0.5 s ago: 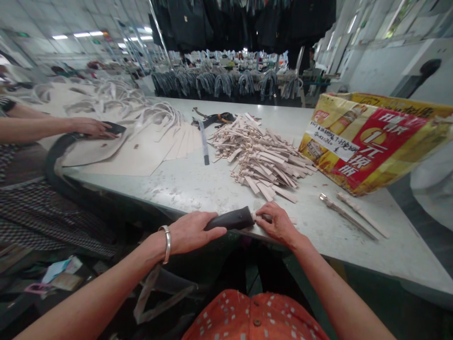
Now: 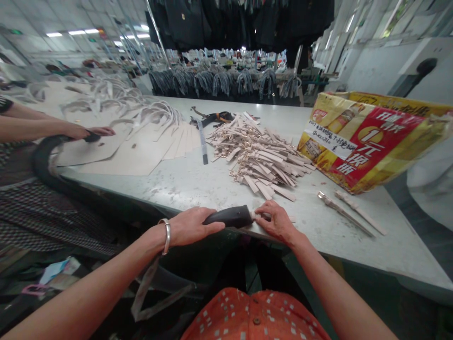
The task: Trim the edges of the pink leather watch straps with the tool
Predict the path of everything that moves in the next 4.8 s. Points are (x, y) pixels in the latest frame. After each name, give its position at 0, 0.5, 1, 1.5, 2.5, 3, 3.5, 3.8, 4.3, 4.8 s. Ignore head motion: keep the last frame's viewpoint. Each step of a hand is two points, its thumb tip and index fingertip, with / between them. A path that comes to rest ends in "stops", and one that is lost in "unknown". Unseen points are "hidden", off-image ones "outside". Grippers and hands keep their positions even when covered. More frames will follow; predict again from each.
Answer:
black electric trimmer: (229, 217) (228, 213) (242, 214) (233, 210) (225, 207) (227, 219) (240, 216) (246, 215) (228, 209) (216, 212)
pink leather buckle strap: (263, 217) (263, 217) (265, 217) (263, 217) (258, 217) (260, 225) (265, 222) (265, 220) (296, 207) (344, 208)
left hand: (225, 225)/(215, 229) (226, 221)/(218, 226) (238, 222)/(226, 223) (232, 216)/(217, 222) (222, 216)/(210, 222) (223, 228)/(211, 234) (239, 223)/(224, 228) (244, 224)/(228, 227) (224, 219)/(212, 226) (211, 222)/(202, 229)
right hand: (257, 218)/(254, 215) (258, 219)/(253, 215) (258, 221)/(254, 212) (262, 221)/(257, 204) (261, 218)/(261, 217) (262, 226)/(260, 227) (265, 227)/(264, 223) (266, 226)/(264, 220) (297, 211)/(298, 202) (296, 194)/(298, 189)

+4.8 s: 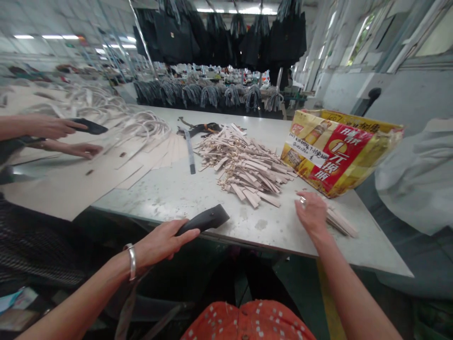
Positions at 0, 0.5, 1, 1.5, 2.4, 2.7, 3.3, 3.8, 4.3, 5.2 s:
black electric trimmer: (205, 221) (200, 226) (195, 226) (210, 225) (232, 225) (232, 225) (237, 222) (242, 220) (242, 219) (248, 217)
pink leather buckle strap: hidden (245, 195) (241, 200) (257, 224) (263, 222) (266, 225) (268, 226) (269, 225) (272, 224) (274, 224)
left hand: (200, 232)/(190, 240) (192, 239)/(185, 245) (187, 240)/(181, 247) (203, 237)/(194, 245) (227, 234)/(218, 235) (228, 234)/(218, 235) (235, 227)/(223, 232) (238, 224)/(227, 229) (238, 223)/(226, 228) (246, 222)/(234, 227)
right hand: (281, 201)/(282, 196) (233, 186)/(234, 182) (245, 205)/(243, 205) (273, 232)/(266, 228) (259, 225)/(257, 219) (269, 229)/(264, 224) (265, 227)/(262, 226) (266, 225)/(266, 228) (267, 216)/(268, 221) (273, 226)/(265, 213)

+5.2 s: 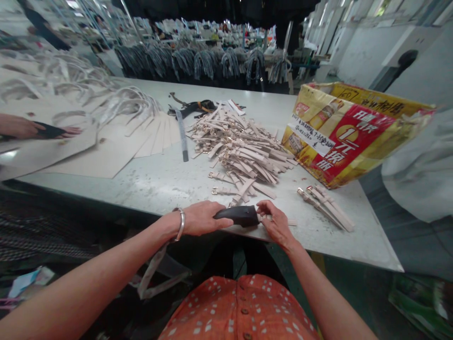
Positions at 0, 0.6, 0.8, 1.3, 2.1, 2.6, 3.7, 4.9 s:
black electric trimmer: (237, 216) (236, 216) (236, 217) (246, 211) (252, 216) (247, 215) (241, 211) (257, 220)
pink leather buckle strap: (267, 219) (266, 220) (266, 221) (272, 221) (276, 221) (274, 220) (265, 219) (277, 222)
left hand: (234, 223)/(223, 226) (232, 223)/(219, 226) (231, 224)/(219, 227) (242, 219)/(231, 222) (250, 224)/(238, 221) (245, 224)/(234, 220) (239, 220)/(228, 223) (253, 229)/(240, 232)
right hand: (265, 221)/(257, 208) (267, 223)/(265, 218) (270, 224)/(268, 219) (270, 224)/(268, 220) (278, 228)/(271, 205) (278, 226)/(272, 206) (271, 218)/(268, 219) (277, 212)/(276, 217)

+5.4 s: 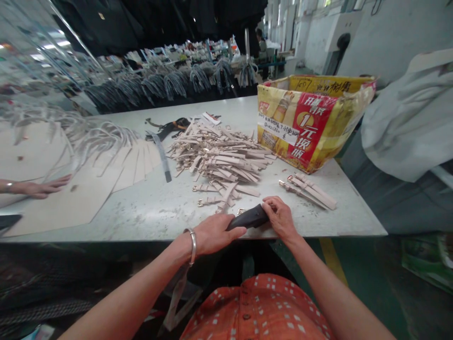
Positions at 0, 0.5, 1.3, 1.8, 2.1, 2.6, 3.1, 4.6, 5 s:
black electric trimmer: (248, 219) (249, 214) (239, 207) (221, 220) (226, 214) (221, 224) (217, 236) (194, 281) (195, 282)
pink leather buckle strap: (267, 212) (268, 209) (263, 217) (259, 217) (261, 217) (258, 214) (247, 217) (236, 244) (227, 271)
left hand: (245, 228)/(235, 233) (249, 223)/(239, 228) (236, 219)/(228, 224) (219, 231)/(210, 240) (223, 225)/(214, 233) (218, 237)/(211, 245) (212, 253)/(211, 257) (185, 318)/(192, 307) (187, 317)/(194, 308)
right hand: (265, 205)/(263, 209) (269, 202)/(266, 206) (264, 219)/(265, 213) (258, 220)/(259, 215) (260, 219)/(259, 215) (260, 219)/(263, 215) (242, 219)/(244, 203) (229, 262)/(243, 229) (225, 280)/(229, 251)

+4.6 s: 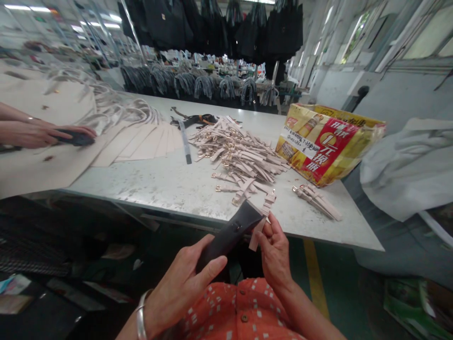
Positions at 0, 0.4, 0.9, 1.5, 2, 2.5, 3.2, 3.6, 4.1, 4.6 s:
black electric trimmer: (231, 235) (232, 236) (233, 245) (238, 242) (236, 239) (238, 245) (237, 235) (224, 229) (225, 245) (222, 237)
pink leather buckle strap: (263, 219) (252, 240) (266, 228) (267, 228) (257, 240) (265, 232) (253, 245) (256, 246) (259, 243) (262, 244)
left hand: (226, 258)/(224, 258) (229, 257)/(227, 258) (223, 268)/(219, 251) (229, 266)/(226, 249) (229, 264)/(230, 254) (229, 268)/(228, 267) (231, 256)/(231, 255) (219, 247)/(216, 255) (218, 265)/(216, 257) (217, 259)/(215, 264)
right hand: (259, 230)/(268, 210) (251, 245)/(254, 225) (268, 234)/(263, 222) (264, 234)/(258, 226) (256, 242)/(251, 236) (260, 238)/(260, 222) (253, 246)/(250, 235) (256, 248)/(252, 234) (259, 246)/(256, 231) (266, 244)/(258, 235)

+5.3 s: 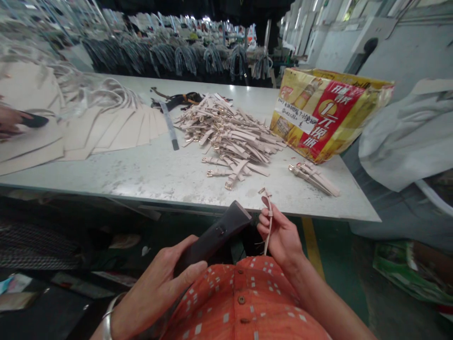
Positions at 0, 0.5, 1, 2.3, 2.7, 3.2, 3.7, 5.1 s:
black electric trimmer: (216, 237) (241, 261) (244, 255) (249, 264) (247, 262) (245, 254) (243, 257) (210, 240)
pink leather buckle strap: (270, 219) (283, 213) (282, 209) (285, 212) (283, 215) (280, 213) (293, 213) (309, 173)
left hand: (203, 264)/(204, 253) (232, 286)/(228, 277) (237, 281)/(232, 270) (240, 291)/(235, 273) (238, 289)/(234, 274) (236, 280)/(233, 267) (235, 284)/(232, 267) (198, 261)/(202, 250)
right hand: (273, 208)/(267, 201) (286, 196)/(275, 188) (285, 196)/(275, 185) (287, 192)/(286, 202) (280, 195)/(275, 206) (281, 193)/(270, 191) (298, 187)/(294, 183) (278, 165)/(271, 160)

